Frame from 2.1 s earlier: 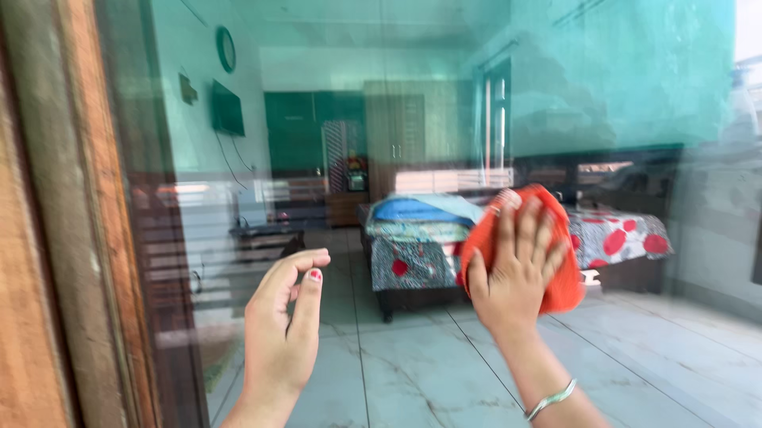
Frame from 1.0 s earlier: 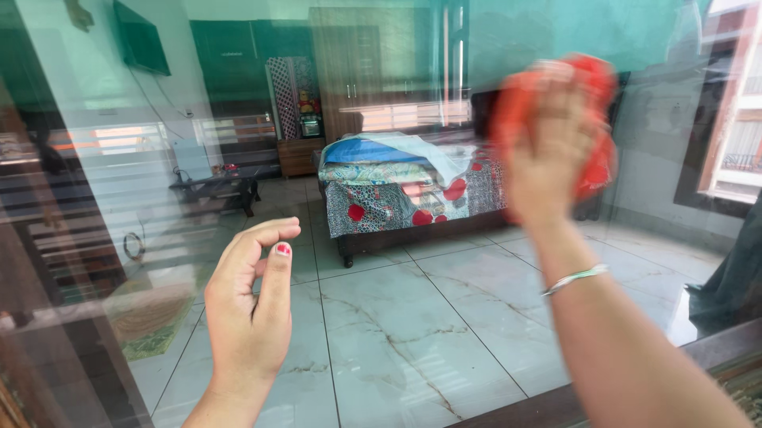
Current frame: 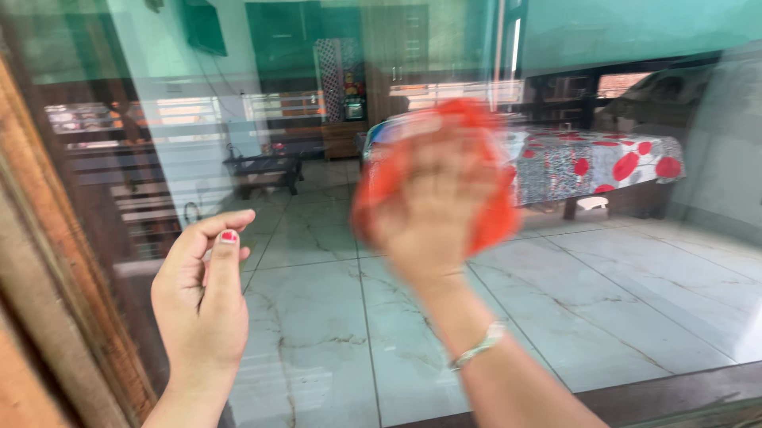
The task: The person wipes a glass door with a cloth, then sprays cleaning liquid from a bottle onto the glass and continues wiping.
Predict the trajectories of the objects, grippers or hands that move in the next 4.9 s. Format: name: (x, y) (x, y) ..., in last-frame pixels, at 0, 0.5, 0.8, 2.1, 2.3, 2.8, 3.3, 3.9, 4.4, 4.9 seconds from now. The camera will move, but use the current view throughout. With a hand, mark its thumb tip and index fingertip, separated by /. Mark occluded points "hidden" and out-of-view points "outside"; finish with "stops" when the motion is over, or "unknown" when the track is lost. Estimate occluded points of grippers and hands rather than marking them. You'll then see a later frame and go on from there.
orange cleaning cloth: (436, 181) (464, 180) (198, 320) (403, 365) (482, 305) (448, 338) (503, 403) outside (455, 391) (388, 403)
left hand: (230, 234)/(246, 220) (127, 266)/(150, 249) (80, 291)/(107, 273) (296, 338)/(310, 323) (305, 345)/(318, 330) (317, 369)/(331, 357) (317, 391)/(332, 379) outside/(252, 425) outside/(225, 426) outside/(194, 424)
right hand: (379, 199)/(416, 145) (394, 195)/(425, 135) (142, 375)/(121, 329) (383, 376)/(399, 332) (447, 327)/(468, 292) (429, 353)/(445, 318) (504, 378)/(557, 390) (418, 408)/(447, 409) (436, 363)/(494, 362) (367, 415)/(336, 401)

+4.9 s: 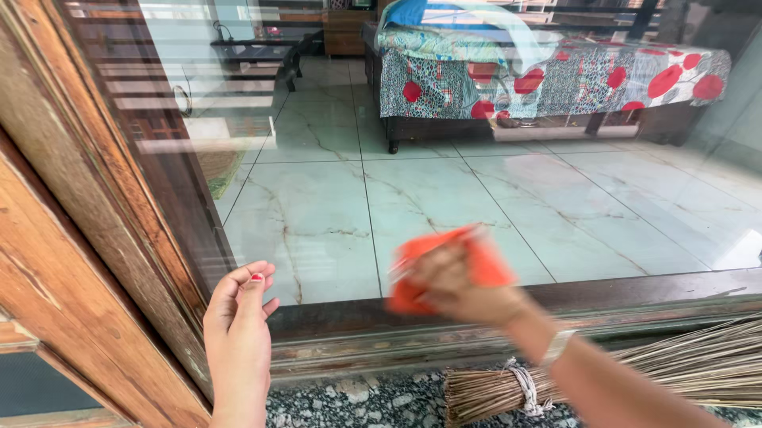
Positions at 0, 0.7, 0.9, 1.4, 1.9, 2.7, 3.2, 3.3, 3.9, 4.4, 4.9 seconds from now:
orange cleaning cloth: (450, 271) (445, 217) (459, 42) (231, 239) (347, 325) (559, 156) outside outside hidden outside outside
left hand: (254, 278)/(265, 268) (170, 286)/(183, 277) (133, 287)/(150, 276) (137, 289)/(152, 279) (236, 294)/(248, 288) (301, 270)/(312, 264) outside outside unknown
right hand: (425, 282)/(399, 265) (410, 241)/(401, 213) (385, 52)/outside (197, 273)/(175, 218) (358, 333)/(307, 341) (484, 183)/(517, 115) outside outside unknown

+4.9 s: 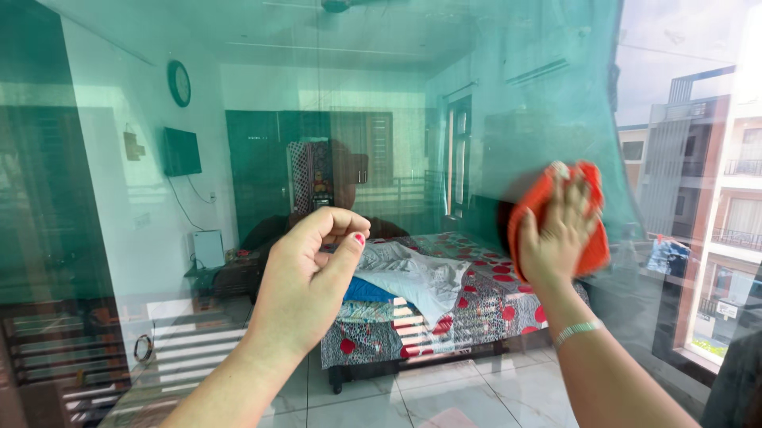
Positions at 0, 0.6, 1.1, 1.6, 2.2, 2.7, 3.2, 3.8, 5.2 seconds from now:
orange cleaning cloth: (560, 222) (532, 303) (656, 346) (609, 332) (609, 357) (585, 381) (663, 368) (695, 336) outside
left hand: (361, 239)/(366, 233) (486, 281)/(491, 278) (510, 329)/(512, 321) (519, 370)/(522, 365) (537, 388)/(543, 382) (588, 391)/(591, 387) (655, 375)/(653, 369) (723, 351)/(721, 347) (664, 411)/(653, 365)
right hand: (527, 214)/(562, 172) (501, 308)/(530, 266) (641, 324)/(691, 314) (569, 329)/(605, 295) (575, 356)/(606, 319) (542, 395)/(556, 362) (627, 363)/(666, 331) (654, 343)/(680, 306) (761, 405)/outside

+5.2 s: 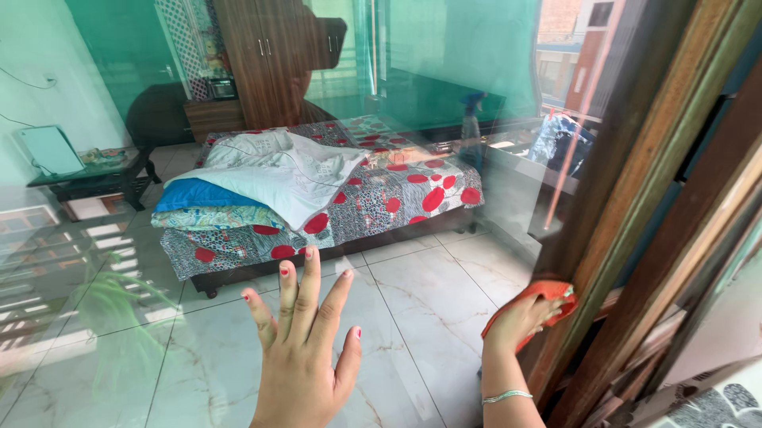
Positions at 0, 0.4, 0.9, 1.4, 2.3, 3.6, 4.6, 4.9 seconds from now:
orange cleaning cloth: (531, 311) (372, 321) (293, 293) (231, 347) (202, 339) (298, 231) (343, 272) (462, 188)
left hand: (355, 330)/(344, 275) (263, 356)/(240, 299) (130, 393)/(92, 335) (120, 405)/(79, 358) (149, 413)/(95, 381) (127, 382)/(79, 351) (233, 363)/(209, 328) (240, 360)/(216, 324)
right hand: (540, 286)/(567, 289) (332, 335)/(345, 293) (234, 311)/(262, 254) (173, 383)/(165, 335) (151, 389)/(116, 342) (246, 249)/(251, 185) (305, 291)/(306, 249) (409, 180)/(447, 124)

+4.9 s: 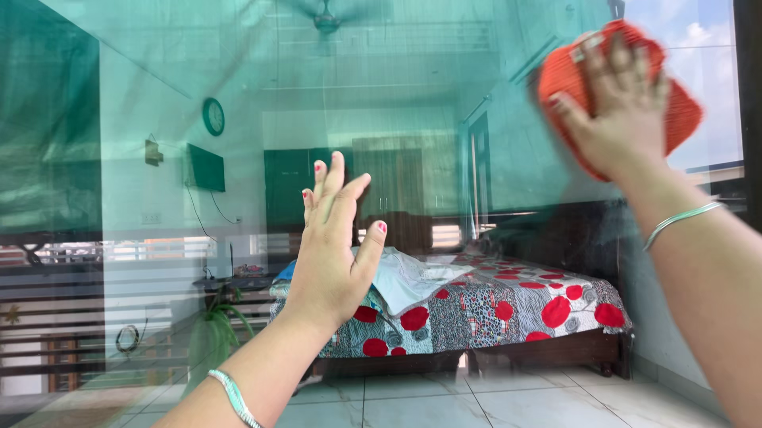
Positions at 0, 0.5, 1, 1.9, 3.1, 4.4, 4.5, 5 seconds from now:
orange cleaning cloth: (618, 101) outside (738, 243) (426, 265) (326, 425) (692, 354) (643, 378) (697, 280)
left hand: (378, 226)/(365, 176) (386, 232)/(375, 183) (337, 257)/(333, 217) (259, 287)/(256, 249) (176, 422)/(180, 376) (366, 388)/(363, 347) (370, 384)/(368, 342) (410, 409)/(406, 362)
right hand: (553, 101)/(590, 37) (736, 154)/outside (705, 186)/outside (388, 299)/(391, 238) outside/(282, 414) (637, 316)/(703, 296) (585, 344)/(649, 321) (629, 260)/(689, 218)

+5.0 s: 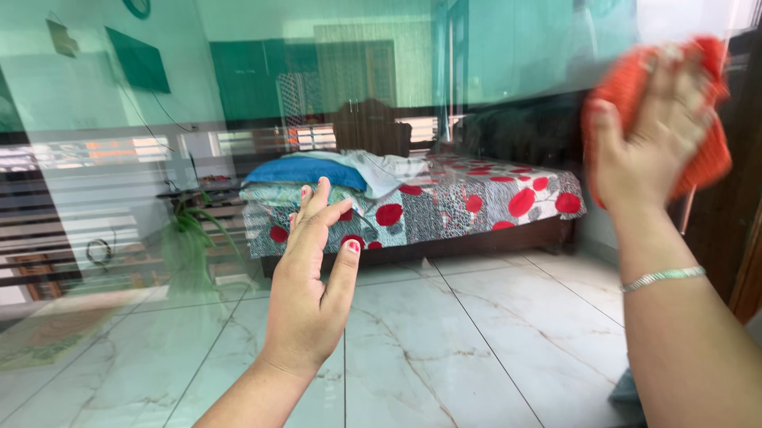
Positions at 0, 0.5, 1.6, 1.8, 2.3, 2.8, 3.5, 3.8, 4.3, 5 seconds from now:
orange cleaning cloth: (657, 121) (690, 323) (330, 268) (332, 349) (224, 342) (250, 281) (326, 388) (429, 311) (461, 301) (595, 353)
left hand: (354, 245)/(351, 203) (352, 305)/(349, 264) (153, 370)/(159, 329) (126, 375)/(132, 335) (93, 393)/(101, 351) (93, 401)/(101, 360) (186, 399)/(193, 364) (230, 410)/(233, 371) (290, 417)/(290, 377) (316, 407)/(310, 369)
right hand: (595, 106)/(666, 51) (670, 289)/(727, 293) (283, 296)/(288, 248) (298, 388)/(289, 338) (188, 392)/(159, 346) (200, 310)/(203, 261) (294, 423)/(287, 383) (386, 313)/(423, 270) (418, 311)/(443, 267) (573, 324)/(620, 314)

